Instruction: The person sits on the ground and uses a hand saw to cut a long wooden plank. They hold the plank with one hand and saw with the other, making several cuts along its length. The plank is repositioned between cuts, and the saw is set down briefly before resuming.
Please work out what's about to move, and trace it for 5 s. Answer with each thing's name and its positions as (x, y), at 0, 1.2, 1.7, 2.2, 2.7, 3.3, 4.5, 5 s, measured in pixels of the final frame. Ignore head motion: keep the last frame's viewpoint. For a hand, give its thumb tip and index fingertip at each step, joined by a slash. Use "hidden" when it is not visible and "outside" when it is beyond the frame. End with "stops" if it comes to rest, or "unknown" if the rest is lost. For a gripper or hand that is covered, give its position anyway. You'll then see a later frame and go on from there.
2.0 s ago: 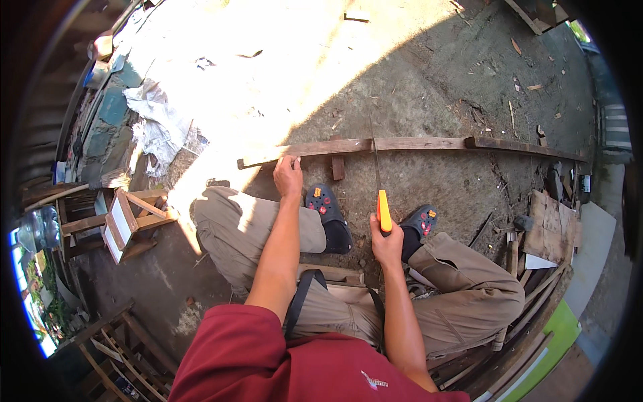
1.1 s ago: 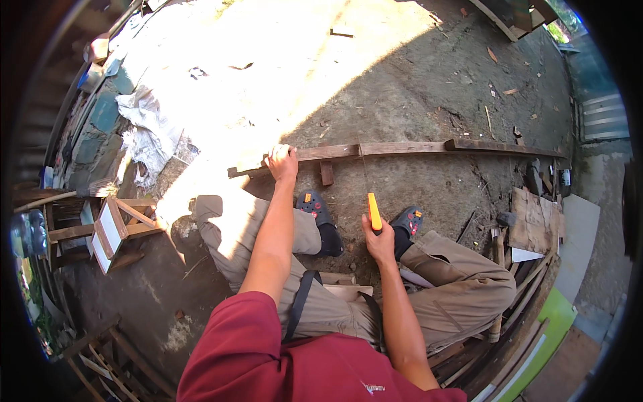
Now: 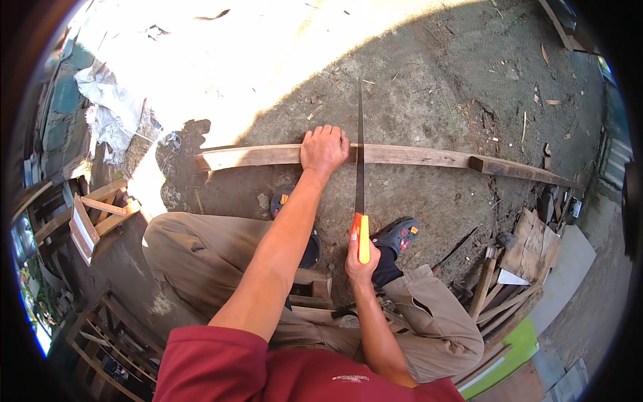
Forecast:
hand saw with orange-yellow handle: (361, 189) (359, 211) (362, 217) (366, 179) (361, 179) (359, 186) (360, 198) (364, 162)
right hand: (352, 235)/(352, 246) (354, 262)/(354, 264) (356, 268)/(357, 275) (362, 229)/(362, 234) (357, 227)/(356, 230) (357, 238)/(354, 233) (359, 244)/(356, 246) (357, 221)/(357, 230)

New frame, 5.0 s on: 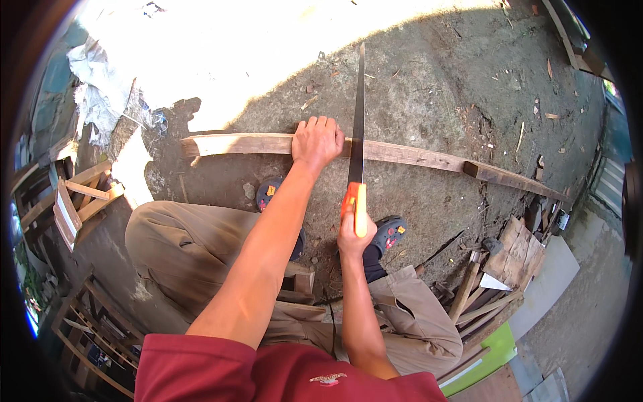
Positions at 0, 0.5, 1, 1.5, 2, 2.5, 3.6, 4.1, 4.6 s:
hand saw with orange-yellow handle: (357, 157) (355, 156) (350, 171) (354, 215) (360, 224) (362, 224) (356, 169) (352, 184) (355, 225)
right hand: (345, 217)/(344, 226) (346, 214)/(343, 221) (342, 227)/(340, 229) (345, 276)/(347, 277) (354, 278)/(353, 276) (355, 275)/(353, 274) (343, 228)/(343, 233) (344, 243)/(344, 247) (348, 278)/(348, 280)

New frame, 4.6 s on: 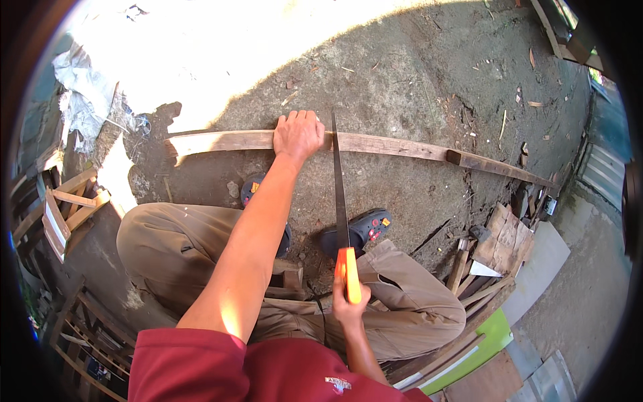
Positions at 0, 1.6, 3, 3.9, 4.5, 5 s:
hand saw with orange-yellow handle: (342, 218) (396, 255) (365, 208) (343, 214) (342, 154) (345, 138)
long light wooden plank: (372, 144) (374, 149) (376, 121) (370, 125) (374, 125) (377, 124)
left hand: (317, 122)/(309, 123) (331, 149)/(311, 125) (323, 105)/(312, 104) (318, 103)/(310, 116) stops
right hand: (336, 271)/(336, 273) (367, 311)/(363, 318) (343, 277)/(346, 281) (341, 257)/(339, 255) (338, 212)/(337, 220) (339, 197)/(338, 207)

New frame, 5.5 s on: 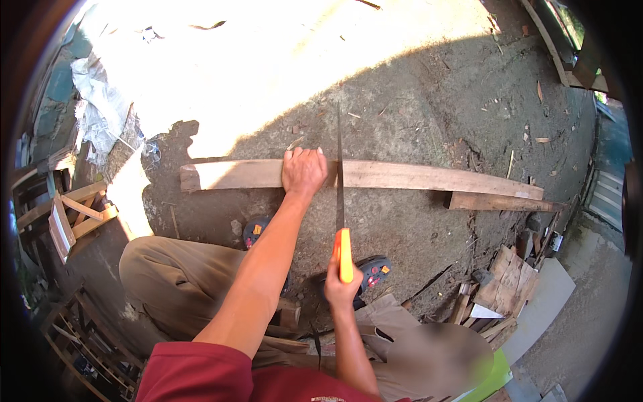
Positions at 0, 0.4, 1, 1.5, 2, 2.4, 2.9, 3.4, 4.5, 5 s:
hand saw with orange-yellow handle: (341, 205) (339, 184) (340, 267) (338, 241) (340, 186) (339, 196) (351, 265) (405, 293) (340, 234) (335, 227)
left hand: (318, 151)/(311, 163) (319, 151)/(312, 163) (316, 149)/(310, 161) (316, 152)/(309, 165) (317, 145)/(309, 161) (315, 147)/(308, 162) (317, 150)/(309, 161) (322, 181)/(308, 151) (319, 181)/(316, 161) (332, 178)/(320, 163)
right hand: (331, 263)/(330, 273) (331, 243)/(331, 251) (336, 308)/(334, 309) (329, 290)/(328, 293) (327, 251)/(327, 250) (328, 260)/(328, 260) (352, 322)/(353, 325) (379, 348)/(376, 353) (323, 285)/(325, 284) (326, 267)/(326, 274)

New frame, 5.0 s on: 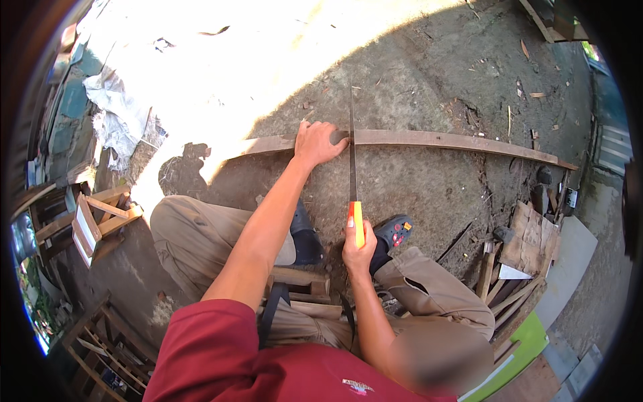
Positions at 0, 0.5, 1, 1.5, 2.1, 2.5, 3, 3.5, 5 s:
hand saw with orange-yellow handle: (354, 181) (355, 186) (355, 192) (355, 179) (354, 201) (354, 195) (354, 191) (352, 204) (354, 160)
left hand: (346, 142)/(334, 132) (345, 145)/(333, 136) (347, 147)/(335, 137) (346, 145)/(335, 135) (335, 129)/(326, 142) (334, 128)/(328, 141) (334, 120)/(329, 133) (331, 130)/(327, 141) (335, 133)/(331, 143)
right hand: (351, 220)/(351, 229) (355, 225)/(355, 235) (356, 229)/(356, 240) (354, 223)/(354, 234) (354, 238)/(355, 248) (353, 237)/(354, 248) (352, 239)/(352, 248) (351, 240)/(351, 249) (356, 206)/(355, 218)

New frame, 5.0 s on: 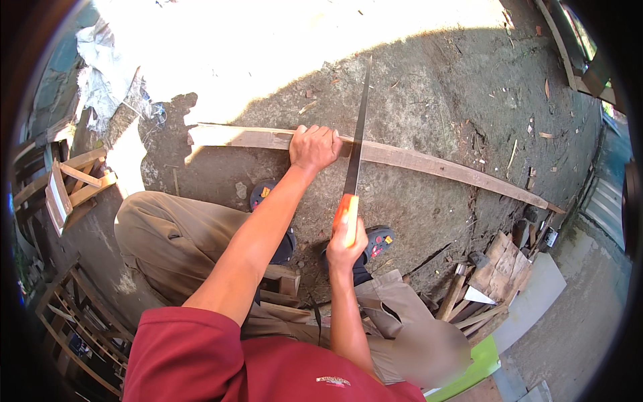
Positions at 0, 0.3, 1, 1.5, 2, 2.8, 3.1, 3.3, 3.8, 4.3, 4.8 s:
hand saw with orange-yellow handle: (353, 169) (350, 177) (344, 225) (348, 205) (389, 196) (376, 259) (374, 269) (374, 265) (357, 264) (361, 269) (387, 279)
long light wooden plank: (388, 155) (388, 153) (388, 155) (390, 152) (386, 149) (395, 161) (402, 161) (408, 144) (406, 154) (413, 159) (456, 173)
left hand: (337, 132)/(330, 142) (338, 131)/(330, 141) (334, 129)/(327, 138) (334, 128)/(327, 135) (335, 130)/(327, 136) (335, 164)/(327, 127) (330, 161)/(323, 128) (336, 142)/(331, 106) (307, 153)/(304, 122) (277, 152)/(271, 122) (357, 162)/(357, 131)
right hand: (344, 219)/(341, 230) (339, 227)/(337, 235) (338, 269)/(336, 278) (339, 246)/(338, 257) (372, 246)/(365, 251) (360, 304)/(353, 305) (356, 310)/(349, 315) (355, 307)/(347, 310) (341, 298)/(339, 302) (345, 294)/(342, 298) (361, 304)/(354, 307)

